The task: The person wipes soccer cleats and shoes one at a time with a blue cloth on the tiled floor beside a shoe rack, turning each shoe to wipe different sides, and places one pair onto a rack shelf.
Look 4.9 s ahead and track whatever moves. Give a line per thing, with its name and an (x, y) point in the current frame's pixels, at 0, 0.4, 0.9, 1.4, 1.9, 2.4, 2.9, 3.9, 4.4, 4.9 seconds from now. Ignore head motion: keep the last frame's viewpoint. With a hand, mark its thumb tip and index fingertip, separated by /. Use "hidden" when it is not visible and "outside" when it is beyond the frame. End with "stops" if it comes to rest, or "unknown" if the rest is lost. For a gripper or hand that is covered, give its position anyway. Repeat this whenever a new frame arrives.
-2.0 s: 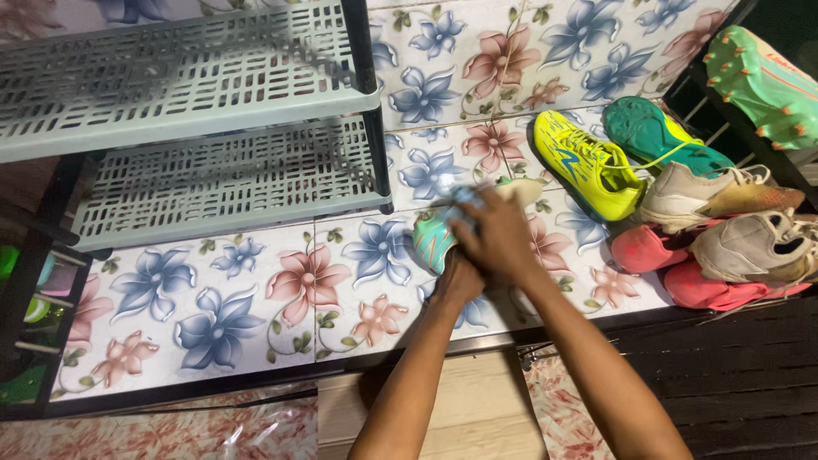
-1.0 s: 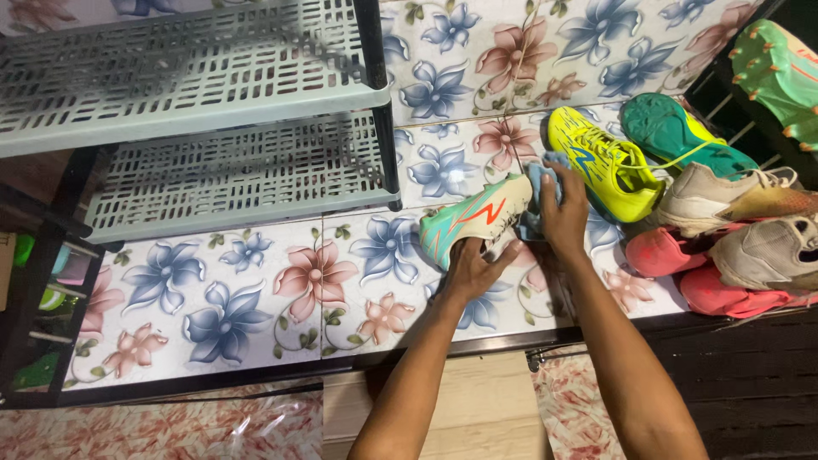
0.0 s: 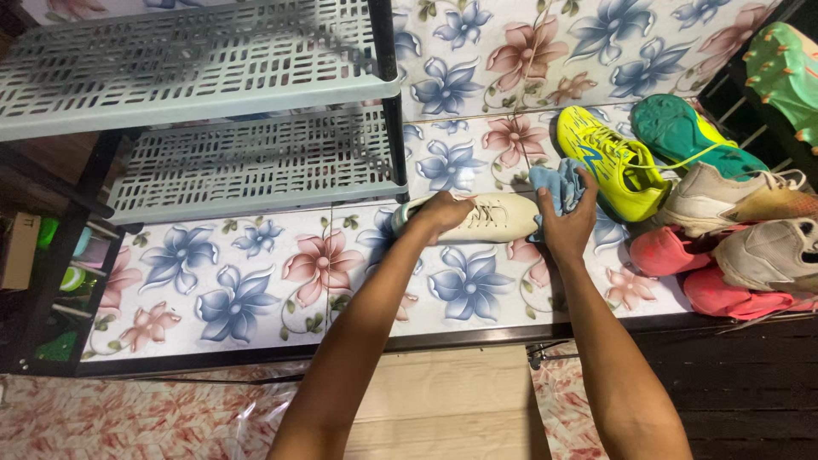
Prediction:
cream and mint soccer cleat: (470, 217) (459, 224) (457, 227) (463, 215) (473, 213) (455, 196) (441, 205) (438, 209) (451, 208) (451, 209)
blue cloth: (555, 192) (552, 195) (560, 192) (564, 191) (566, 188) (428, 194) (465, 152) (465, 170) (450, 179) (502, 159)
left hand: (473, 204)/(465, 213) (467, 218)/(435, 205) (427, 221)/(411, 169) (431, 243)/(403, 211) (451, 256)/(427, 213) (413, 222)/(399, 206) (400, 218)/(400, 211) (428, 223)/(402, 199) (433, 225)/(409, 206) (432, 224)/(408, 208)
right hand: (543, 192)/(579, 169) (540, 192)/(577, 170) (544, 192)/(592, 171) (563, 183)/(594, 173) (568, 183)/(594, 175) (438, 210)/(433, 185) (464, 169)/(467, 144) (453, 180)/(458, 163) (448, 182)/(454, 167) (499, 161)/(509, 142)

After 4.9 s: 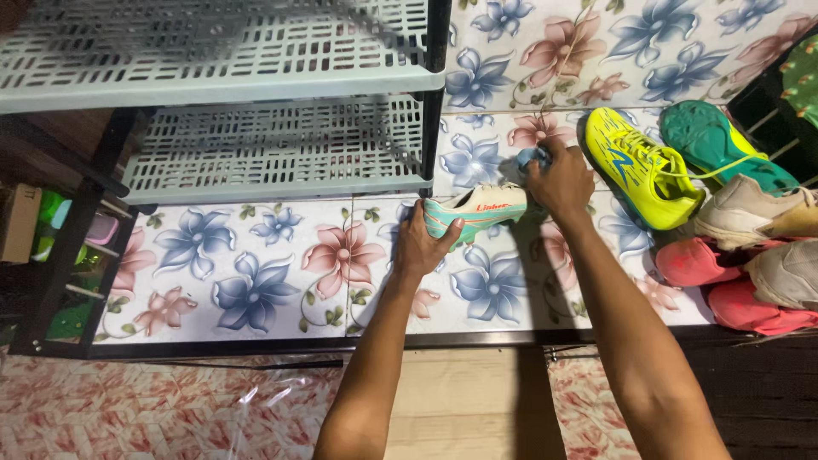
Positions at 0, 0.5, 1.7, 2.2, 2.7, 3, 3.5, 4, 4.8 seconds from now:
blue cloth: (534, 160) (461, 190) (499, 162) (520, 146) (481, 174) (497, 166) (532, 154) (522, 165) (538, 156)
left hand: (462, 223)/(435, 206) (444, 212)/(430, 204) (433, 221)/(429, 203) (430, 220)/(425, 199) (427, 215)/(420, 203) (429, 215)/(423, 204) (435, 222)/(429, 200) (436, 208)/(421, 201) (439, 209)/(421, 202)
right hand: (531, 162)/(542, 143) (461, 207)/(465, 182) (484, 181)/(499, 156) (509, 169)/(518, 145) (483, 203)/(485, 177) (483, 192)/(496, 166) (518, 181)/(527, 156) (505, 186)/(510, 159) (522, 168)/(537, 152)

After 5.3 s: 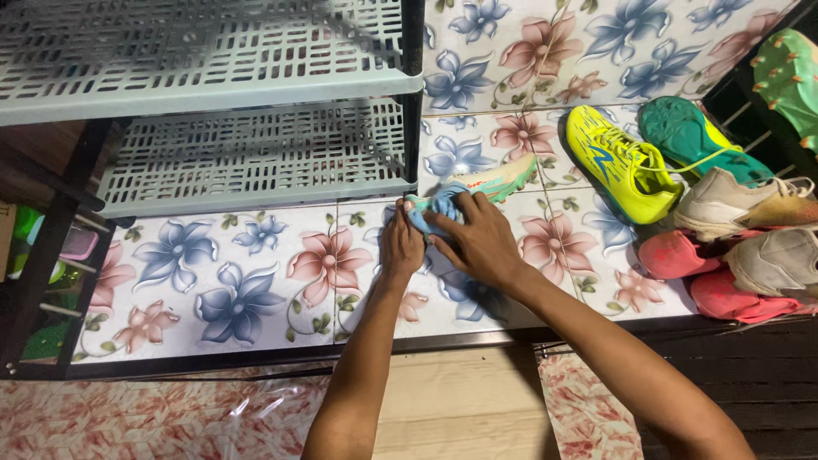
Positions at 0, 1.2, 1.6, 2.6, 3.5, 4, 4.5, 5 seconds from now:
cream and mint soccer cleat: (478, 189) (475, 186) (476, 189) (481, 188) (469, 203) (482, 193) (473, 201) (481, 190)
blue cloth: (438, 208) (443, 191) (429, 209) (452, 189) (525, 151) (435, 209) (533, 147) (436, 214)
left hand: (417, 222)/(407, 202) (454, 231)/(411, 184) (452, 250)/(426, 197) (455, 247)/(423, 197) (457, 244)/(423, 199) (453, 248)/(421, 200) (459, 244)/(422, 198) (451, 253)/(425, 201)
right hand: (433, 240)/(424, 212) (444, 206)/(440, 183) (432, 239)/(418, 214) (440, 217)/(440, 193) (505, 162)/(516, 148) (441, 241)/(428, 219) (524, 151)/(534, 139) (436, 253)/(427, 230)

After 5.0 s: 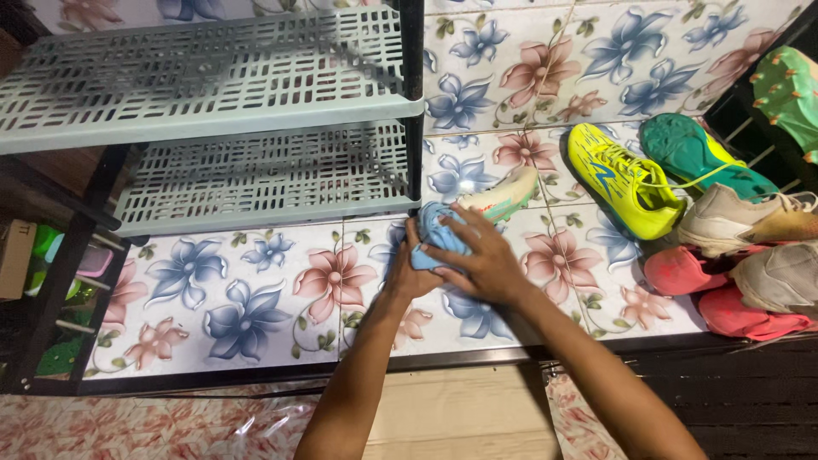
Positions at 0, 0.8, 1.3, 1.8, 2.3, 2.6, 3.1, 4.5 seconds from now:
cream and mint soccer cleat: (483, 207) (481, 224) (501, 221) (488, 214) (490, 203) stops
blue cloth: (438, 231) (524, 219) (536, 211) (530, 233) (539, 176) (548, 215) (540, 201) (520, 199)
left hand: (454, 269)/(429, 218) (479, 285)/(448, 232) (524, 218)/(502, 200) (522, 186)/(525, 212) (508, 177)/(516, 209) (516, 161)/(522, 196) (510, 155)/(536, 161) (500, 163)/(510, 197)
right hand: (439, 270)/(430, 247) (511, 226)/(524, 201) (519, 227)/(536, 202) (508, 254)/(520, 224) (550, 159)/(557, 152) (524, 227)/(552, 190) (521, 203)/(537, 178) (494, 210)/(524, 172)

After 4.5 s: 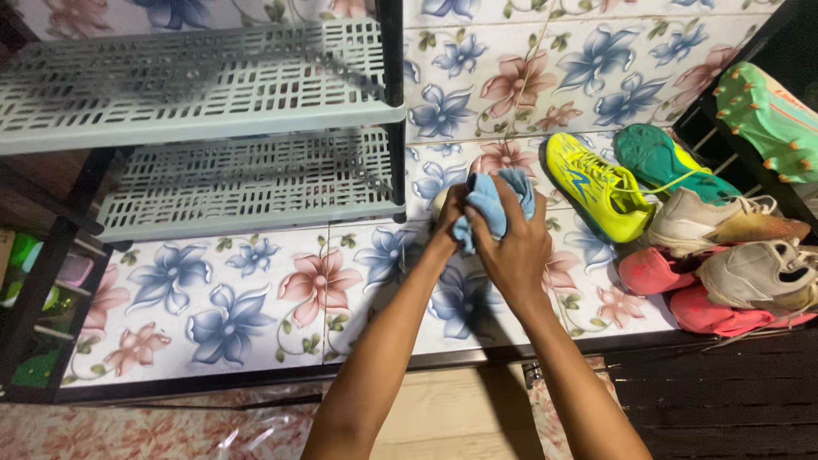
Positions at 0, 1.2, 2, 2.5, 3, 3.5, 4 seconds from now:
cream and mint soccer cleat: (465, 208) (493, 230) stops
blue cloth: (492, 204) (471, 210) (481, 229) (476, 242) (478, 240) (524, 241) (514, 238)
left hand: (477, 172)/(487, 205) (462, 283)/(440, 221) (463, 264)/(443, 223) stops
right hand: (468, 215)/(496, 179) (462, 222)/(471, 193) (478, 245)/(476, 222) (473, 265)/(464, 245) (478, 264)/(466, 245) (522, 256)/(514, 239) (514, 246)/(504, 228)

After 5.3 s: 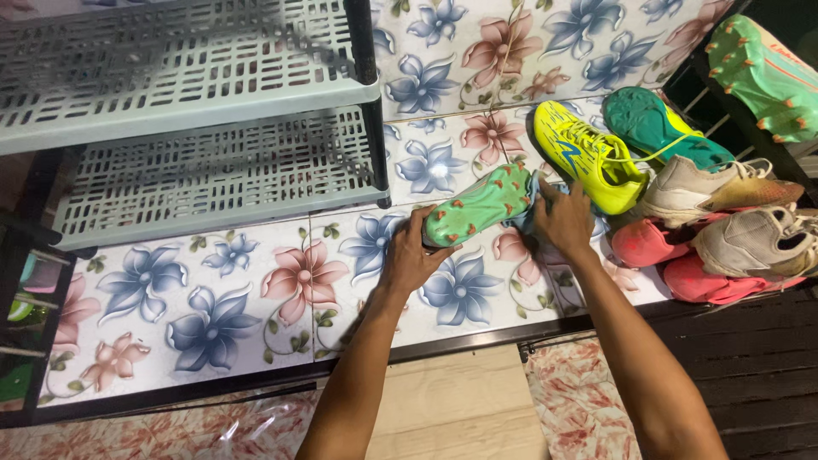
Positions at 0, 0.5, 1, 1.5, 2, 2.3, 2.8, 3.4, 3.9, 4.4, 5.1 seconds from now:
cream and mint soccer cleat: (479, 204) (480, 205) (477, 200) (476, 204) (484, 207) (484, 207) (488, 208) (494, 214) (409, 235) (343, 276) (304, 287)
blue cloth: (537, 202) (549, 168) (522, 215) (525, 165) (535, 202) (541, 170) (534, 211) (497, 258) (485, 274) (415, 294) (509, 252)
left hand: (461, 247)/(434, 207) (459, 244)/(432, 204) (459, 238)/(429, 202) (458, 241)/(430, 204) (459, 248)/(435, 205) (459, 251)/(440, 208) (458, 252)/(439, 210) (470, 275)/(457, 221) (441, 315)/(447, 284) (366, 354)/(379, 333) (340, 376)/(335, 344)
right hand: (537, 201)/(539, 180) (540, 180)/(528, 163) (528, 210)/(531, 188) (517, 172)/(520, 163) (533, 195)/(531, 188) (525, 188)/(524, 179) (527, 211)/(526, 197) (490, 255)/(489, 238) (498, 257)/(497, 233) (411, 283)/(403, 263) (510, 244)/(514, 229)

